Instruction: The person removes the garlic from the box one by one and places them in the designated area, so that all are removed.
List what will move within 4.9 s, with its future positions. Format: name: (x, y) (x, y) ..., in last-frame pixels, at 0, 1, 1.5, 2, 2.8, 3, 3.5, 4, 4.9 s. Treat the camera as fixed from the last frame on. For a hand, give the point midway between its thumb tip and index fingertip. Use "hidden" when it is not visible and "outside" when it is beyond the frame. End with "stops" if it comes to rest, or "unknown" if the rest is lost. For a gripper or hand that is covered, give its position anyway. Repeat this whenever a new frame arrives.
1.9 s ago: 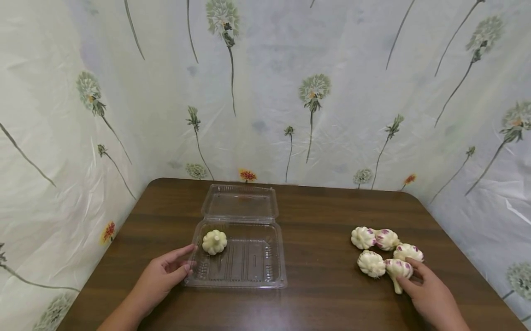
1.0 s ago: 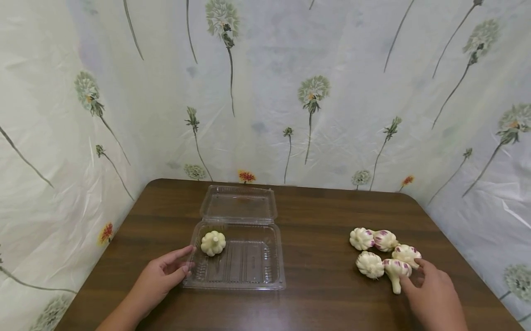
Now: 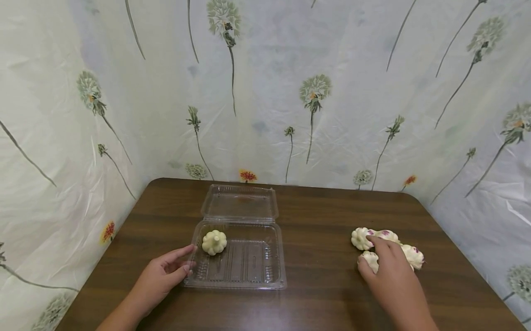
right hand: (370, 244) (320, 235) (301, 237) (282, 245) (257, 240) (252, 237) (243, 231) (236, 231) (222, 236)

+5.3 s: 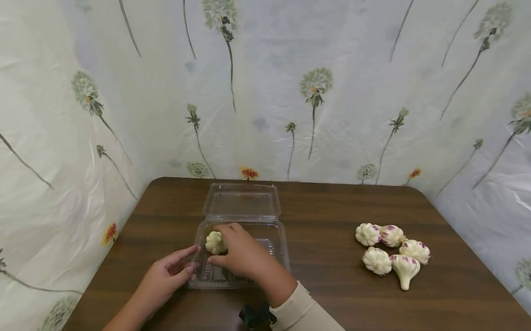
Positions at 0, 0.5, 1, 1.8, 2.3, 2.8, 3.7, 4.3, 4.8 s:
white garlic bulb: (216, 243) (215, 244) (215, 249) (215, 253) (215, 251) (216, 250) (231, 245) (247, 243) (261, 245)
right hand: (223, 240) (224, 241) (226, 246) (226, 249) (226, 247) (227, 245) (243, 239) (259, 238) (271, 240)

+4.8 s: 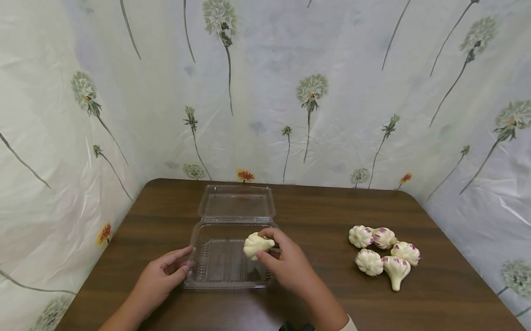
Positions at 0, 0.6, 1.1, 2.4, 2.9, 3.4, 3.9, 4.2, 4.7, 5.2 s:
white garlic bulb: (256, 246) (274, 243) (293, 239) (361, 247) (385, 252) (406, 258) (419, 268) (422, 274) (405, 277) (401, 276)
right hand: (267, 241) (284, 239) (303, 234) (369, 239) (392, 244) (416, 251) (430, 257) (433, 263) (416, 266) (411, 266)

